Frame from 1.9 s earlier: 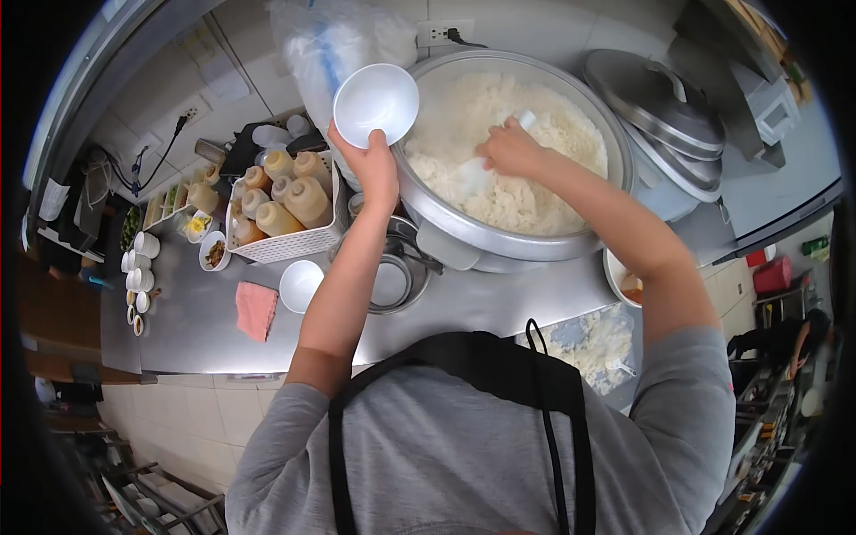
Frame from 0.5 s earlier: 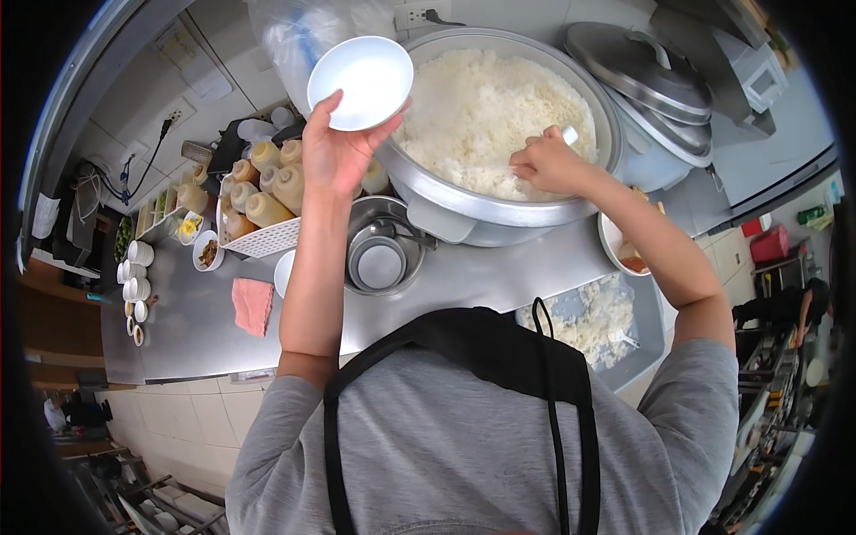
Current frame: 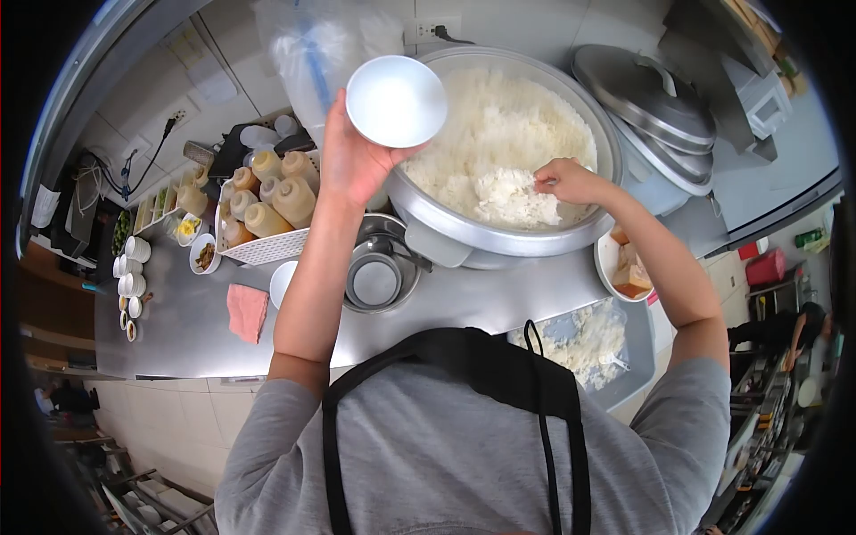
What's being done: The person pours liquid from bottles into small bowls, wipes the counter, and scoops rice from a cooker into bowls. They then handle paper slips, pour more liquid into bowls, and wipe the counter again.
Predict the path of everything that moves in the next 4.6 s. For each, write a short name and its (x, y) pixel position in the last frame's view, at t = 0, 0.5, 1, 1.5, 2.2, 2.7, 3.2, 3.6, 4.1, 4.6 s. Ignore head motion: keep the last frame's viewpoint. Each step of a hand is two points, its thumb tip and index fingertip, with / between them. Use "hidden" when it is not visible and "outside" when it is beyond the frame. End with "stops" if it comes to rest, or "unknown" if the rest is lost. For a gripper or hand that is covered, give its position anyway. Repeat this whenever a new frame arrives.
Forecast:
small white bowl: (396, 102) (469, 119) (404, 101) (411, 98) (477, 103) (450, 81) (469, 97) (476, 101) (466, 89) (354, 125)
white plastic rice paddle: (542, 187) (523, 75) (524, 161) (540, 191) (545, 64) (567, 94) (561, 88) (582, 86) (549, 130) (557, 79)
left hand: (340, 88)/(389, 76) (427, 96)/(460, 96) (364, 87)/(405, 78) (369, 84)/(409, 75) (435, 74)/(468, 78) (413, 64)/(450, 55) (420, 71)/(463, 71) (425, 74)/(469, 77) (411, 74)/(461, 66) (314, 106)/(377, 85)
right hand: (542, 186)/(552, 189) (521, 79)/(514, 76) (499, 183)/(505, 182) (529, 202)/(535, 201) (522, 70)/(527, 76) (554, 82)/(529, 55) (552, 90)/(515, 62) (559, 82)/(533, 55) (533, 122)/(517, 88) (542, 97)/(551, 76)

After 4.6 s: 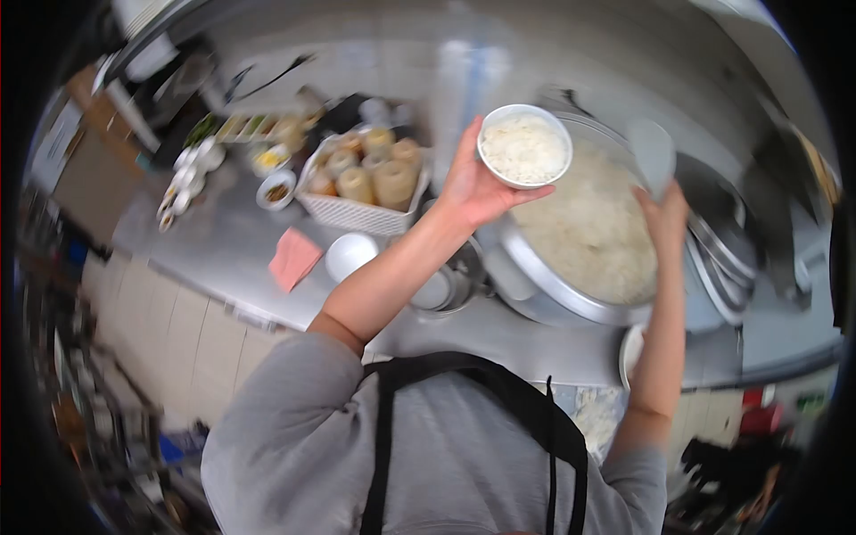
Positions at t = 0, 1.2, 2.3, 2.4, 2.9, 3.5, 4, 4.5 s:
small white bowl: (524, 146) (233, 208) (243, 205) stops
small white bowl: (352, 255) (352, 255) (351, 258) (353, 258) (330, 240) (411, 193) (513, 160) (584, 184)
white plastic rice paddle: (657, 177) (633, 215) (607, 199) (613, 204) (621, 231) (597, 252) (608, 252) (641, 164)
left hand: (476, 113)/(527, 121) (236, 212)/(244, 215) (335, 246)/(332, 237) (336, 245)/(333, 237) (310, 231)/(310, 216) (387, 189)/(412, 178) (464, 125)/(504, 131) (552, 156)/(583, 162)
right hand: (640, 187)/(652, 172) (636, 220)/(634, 211) (608, 204)/(607, 204) (598, 215)/(597, 215) (598, 242)/(600, 242) (573, 254)/(571, 252) (616, 261)/(618, 255) (638, 176)/(633, 172)

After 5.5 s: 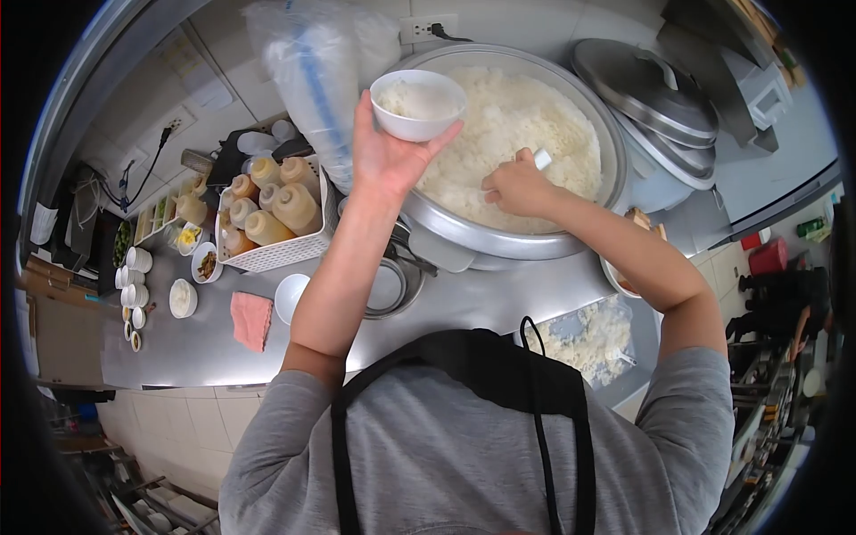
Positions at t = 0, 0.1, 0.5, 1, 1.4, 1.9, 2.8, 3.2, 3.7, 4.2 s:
small white bowl: (417, 104) (417, 104) (412, 97) (462, 129) (478, 117) (458, 109) (477, 123) (478, 128) (474, 116) (467, 117)
white plastic rice paddle: (524, 173) (527, 177) (535, 194) (555, 89) (567, 93) (551, 124) (525, 109) (535, 117) (544, 143) (551, 148)
left hand: (370, 90)/(412, 83) (371, 89)/(413, 81) (365, 83)/(407, 75) (433, 86)/(460, 91) (440, 85)/(473, 85) (417, 84)/(456, 76) (441, 88)/(477, 89) (440, 96)/(480, 97) (423, 96)/(472, 88) (418, 97)/(467, 87)
right hand: (493, 196)/(496, 194) (496, 201)/(496, 198) (528, 203)/(521, 197) (548, 102)/(545, 96) (563, 95)/(549, 74) (548, 130)/(513, 95) (557, 121)/(518, 94) (559, 131)/(521, 106) (549, 132)/(540, 118) (538, 133)/(528, 103)

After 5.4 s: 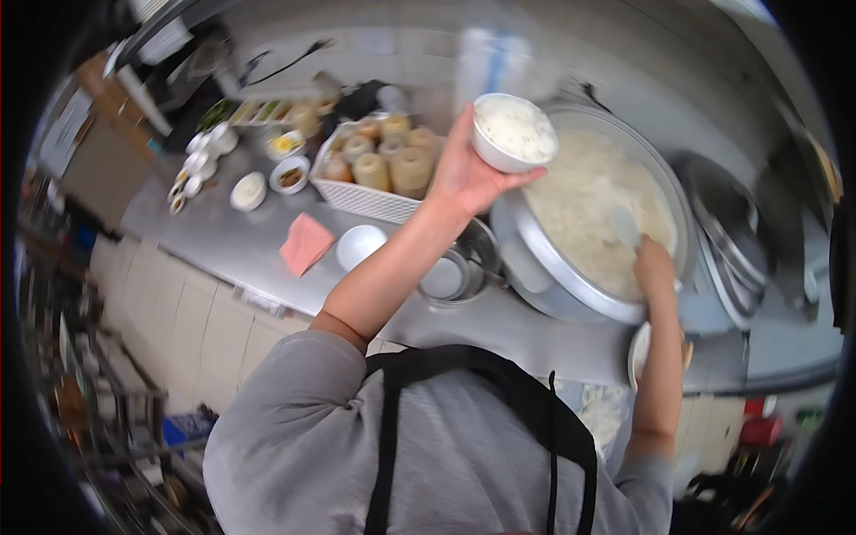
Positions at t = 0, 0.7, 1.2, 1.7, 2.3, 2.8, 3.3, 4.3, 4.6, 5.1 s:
small white bowl: (514, 132) (255, 226) (265, 214) stops
small white bowl: (361, 247) (361, 247) (361, 247) (361, 247) (361, 250) (359, 252) (418, 226) (424, 179) (447, 168) (507, 153)
white plastic rice paddle: (637, 243) (632, 233) (639, 183) (635, 180) (606, 176) (624, 162) (600, 193) (608, 236) (605, 254) (624, 259)
left hand: (468, 103)/(509, 104) (239, 232)/(251, 228) (265, 230)/(267, 226) (309, 224)/(309, 229) (356, 249)/(343, 243) (347, 254)/(345, 242) (387, 232)/(409, 194) (414, 185)/(432, 169) (402, 149)/(439, 145) (460, 124)/(503, 128)
right hand: (641, 243)/(642, 237) (637, 236)/(639, 224) (643, 185)/(638, 182) (630, 187)/(628, 188) (591, 185)/(590, 190) (625, 164)/(622, 164) (575, 209)/(575, 209) (585, 241)/(583, 243) (602, 259)/(593, 253) (630, 268)/(622, 266)

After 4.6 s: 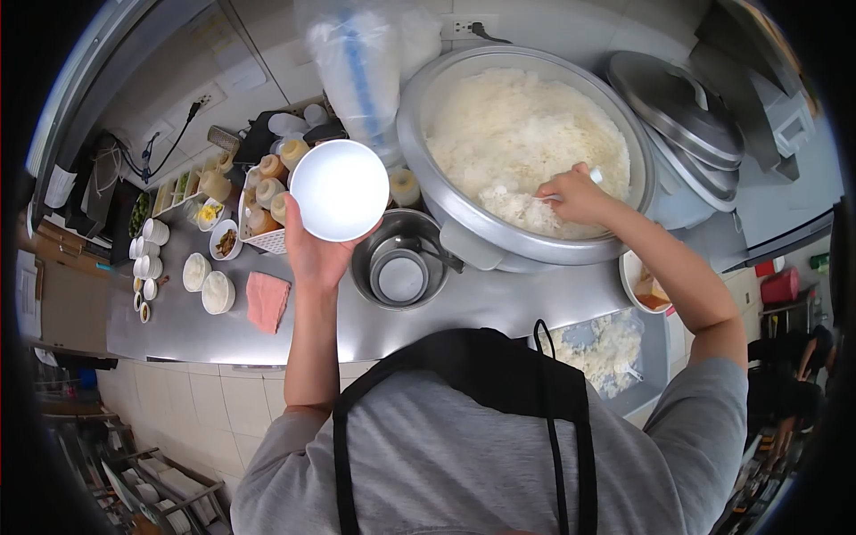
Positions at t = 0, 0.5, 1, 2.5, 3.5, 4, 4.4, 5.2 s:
small white bowl: (340, 190) (391, 148) (533, 145) (464, 102) (510, 118) (498, 111) (501, 123) (502, 121)
white plastic rice paddle: (554, 195) (576, 193) (590, 111) (558, 196) (585, 77) (567, 115) (598, 96) (575, 112)
left hand: (287, 193)/(328, 165) (328, 141)/(380, 119) (500, 108)/(524, 113) (420, 81)/(462, 79) (475, 87)/(510, 85) (460, 77)/(499, 77) (469, 84)/(501, 87) (462, 86)/(508, 90)
right hand: (552, 202)/(541, 199) (586, 200)/(576, 201) (590, 122)/(586, 121) (544, 205)/(539, 199) (579, 77)/(571, 68) (587, 128)/(548, 102) (619, 109)/(585, 91) (606, 127)/(563, 100)

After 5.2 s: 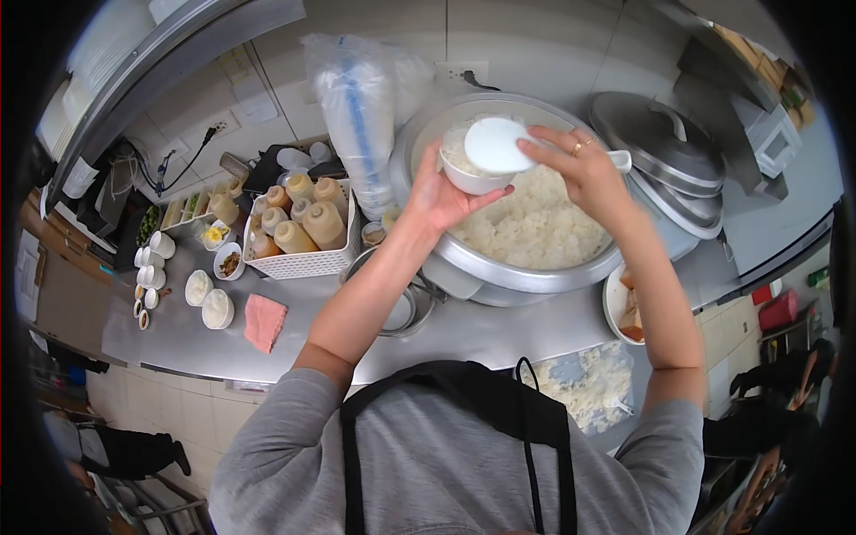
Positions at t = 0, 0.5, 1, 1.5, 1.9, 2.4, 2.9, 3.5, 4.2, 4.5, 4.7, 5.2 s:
small white bowl: (477, 163) (485, 167) (471, 159) (461, 154) (451, 151) (446, 157) (267, 242) (180, 373) (194, 324) stops
white plastic rice paddle: (538, 151) (559, 147) (557, 147) (535, 166) (527, 180) (519, 192) (570, 165) (598, 157) (413, 275) (398, 292) stops
left hand: (442, 132)/(484, 135) (446, 137)/(486, 142) (430, 134)/(474, 132) (419, 136)/(460, 125) (407, 142)/(448, 124) (408, 153)/(444, 132) (235, 244)/(261, 204) (175, 379)/(182, 361) (179, 326)/(191, 322) (171, 337)/(180, 339) (172, 335)/(179, 335) (184, 337)/(188, 333)
right hand: (568, 163)/(525, 141) (556, 154)/(522, 127) (555, 160)/(548, 135) (537, 172)/(529, 144) (527, 185)/(519, 162) (517, 195)/(502, 156) (575, 177)/(568, 161) (597, 179)/(585, 156) (389, 281)/(394, 276) (408, 204)/(419, 204) (510, 198)/(502, 189) (650, 116)/(655, 105)

